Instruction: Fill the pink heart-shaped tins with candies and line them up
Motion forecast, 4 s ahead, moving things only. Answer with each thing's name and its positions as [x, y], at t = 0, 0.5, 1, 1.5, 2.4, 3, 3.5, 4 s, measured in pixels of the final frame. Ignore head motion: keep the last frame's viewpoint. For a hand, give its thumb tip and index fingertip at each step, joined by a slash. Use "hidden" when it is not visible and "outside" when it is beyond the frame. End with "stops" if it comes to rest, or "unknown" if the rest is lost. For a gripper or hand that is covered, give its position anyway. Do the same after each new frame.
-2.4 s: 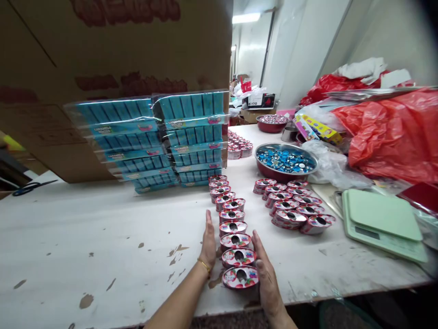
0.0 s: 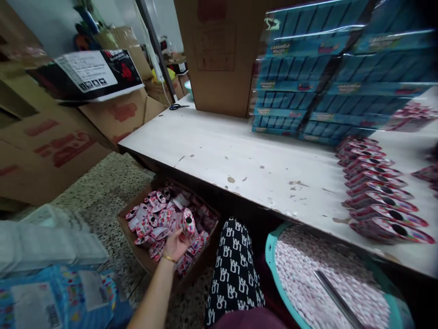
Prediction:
metal scoop: [335, 296] [364, 315] [342, 289] [374, 298] [345, 284] [394, 316] outside [396, 327]
pink tin: [188, 221] [252, 315] [289, 256] [312, 267] [289, 249] [312, 270] [406, 249] [403, 247]
left hand: [183, 226]/[183, 219] outside/[261, 316] [302, 275]/[292, 251] [316, 280]/[328, 269] [306, 266]/[293, 245] [316, 282]/[326, 271] [420, 273]/[408, 245] [370, 254]/[342, 222]

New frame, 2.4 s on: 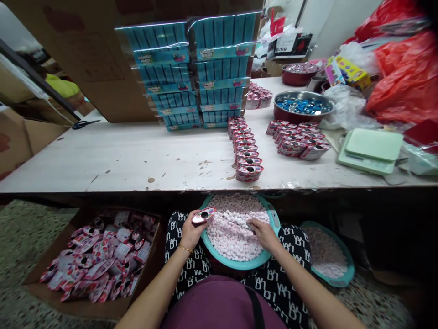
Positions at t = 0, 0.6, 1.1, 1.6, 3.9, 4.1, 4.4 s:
metal scoop: [240, 220] [242, 224] [284, 206] [259, 229] [260, 234] [244, 230] [242, 229]
pink tin: [203, 217] [222, 223] [250, 182] [255, 181] stops
pink tin: hidden hidden hidden hidden [124, 239] [129, 237] [182, 225]
left hand: [209, 223]/[202, 212] [221, 230]/[224, 218] [250, 192]/[244, 179] [234, 194]/[219, 181] [132, 238]/[127, 235] [133, 237]/[135, 233] [184, 231]/[182, 219]
right hand: [252, 225]/[247, 226] [261, 226]/[256, 229] [307, 220]/[298, 213] [277, 235]/[270, 232] [279, 245]/[273, 240] [258, 234]/[251, 231] [244, 228]/[240, 228]

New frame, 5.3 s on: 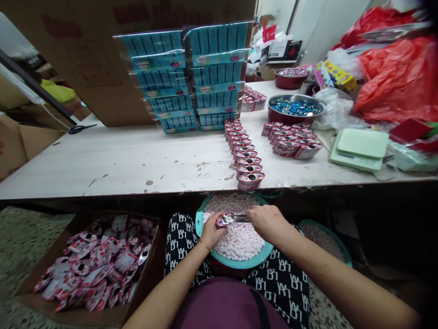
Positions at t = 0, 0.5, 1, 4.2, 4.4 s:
metal scoop: [239, 218] [239, 227] [238, 220] [244, 226] [244, 226]
pink tin: [223, 220] [217, 219] [215, 223] [220, 163] [220, 163]
pink tin: hidden hidden hidden [142, 243] [188, 233]
left hand: [225, 228]/[226, 215] [221, 224]/[217, 213] [217, 228]/[218, 215] [132, 249]/[132, 239] [181, 240]/[181, 225]
right hand: [256, 217]/[253, 221] [245, 230]/[239, 227] [260, 223]/[250, 223] [253, 233]/[250, 231] unknown

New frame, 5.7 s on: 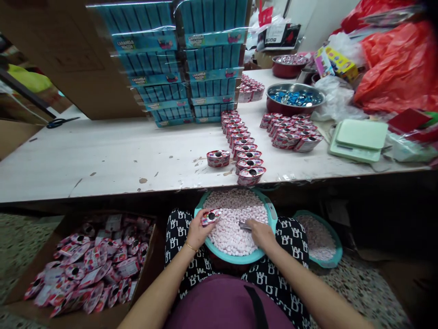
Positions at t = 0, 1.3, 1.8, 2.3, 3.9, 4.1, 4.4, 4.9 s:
metal scoop: [245, 226] [256, 212] [243, 212] [247, 216] [248, 231] [242, 228] [240, 222] [235, 220]
pink tin: [210, 218] [222, 216] [218, 216] [212, 210] [217, 170] stops
pink tin: hidden hidden hidden hidden [100, 275] [158, 249] [203, 221] [224, 219]
left hand: [215, 223]/[212, 212] [223, 224]/[219, 213] [223, 223]/[219, 212] [213, 218]/[211, 207] [91, 278]/[81, 273] [141, 258]/[140, 244] [202, 231]/[200, 216] [221, 229]/[225, 214]
right hand: [257, 227]/[249, 225] [277, 216]/[266, 211] [267, 220]/[253, 212] [270, 222]/[257, 214] [254, 232]/[249, 231] [244, 226]/[241, 226] [251, 223]/[246, 222] [257, 220]/[252, 223]

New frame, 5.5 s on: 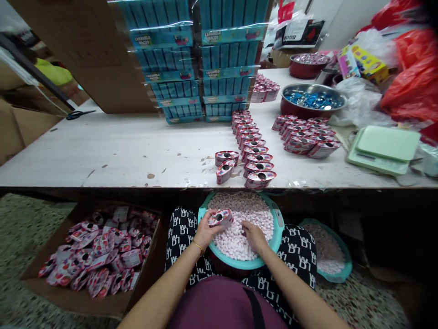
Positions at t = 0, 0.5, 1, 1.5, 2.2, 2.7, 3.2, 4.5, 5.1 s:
metal scoop: [244, 228] [242, 221] [244, 224] [257, 227] [254, 239] [245, 233] [237, 228] [245, 220] [242, 228]
pink tin: [220, 219] [220, 224] [221, 222] [216, 220] [226, 163] stops
pink tin: hidden hidden hidden hidden hidden hidden [144, 245] [225, 220] [205, 217]
left hand: [221, 227]/[216, 213] [220, 231]/[224, 217] [220, 232]/[224, 217] [213, 229]/[218, 216] [222, 169]/[211, 158] [144, 259]/[139, 251] [152, 249]/[151, 247] [221, 218]/[221, 212] [203, 216]/[200, 208]
right hand: [245, 228]/[239, 227] [264, 225]/[254, 226] [267, 227]/[258, 229] [279, 231]/[267, 228] [274, 241]/[264, 237] unknown

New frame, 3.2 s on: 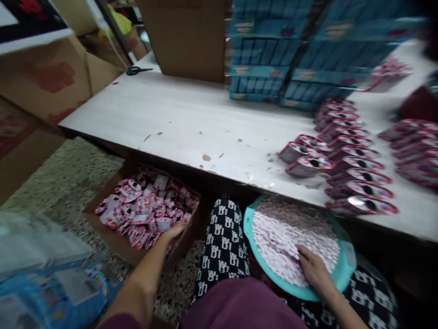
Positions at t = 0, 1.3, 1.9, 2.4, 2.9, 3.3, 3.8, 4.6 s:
metal scoop: [290, 243] [346, 259] [301, 247] [328, 251] [337, 255] [343, 258] [344, 251] [309, 201]
pink tin: [183, 221] [273, 225] [251, 215] [263, 221] [266, 223] [267, 220] [268, 217] [279, 206]
left hand: [190, 227]/[189, 225] [291, 235]/[290, 226] [267, 224]/[262, 211] [279, 230]/[277, 219] [280, 232]/[279, 222] [276, 228]/[280, 225] [280, 227]/[288, 229] [287, 213]/[290, 202]
right hand: [299, 253]/[293, 249] [399, 281]/[365, 266] [316, 258]/[303, 249] [364, 269]/[341, 258] [392, 280]/[360, 266] [400, 284]/[364, 265] [389, 277]/[359, 259] [333, 225]/[317, 220]

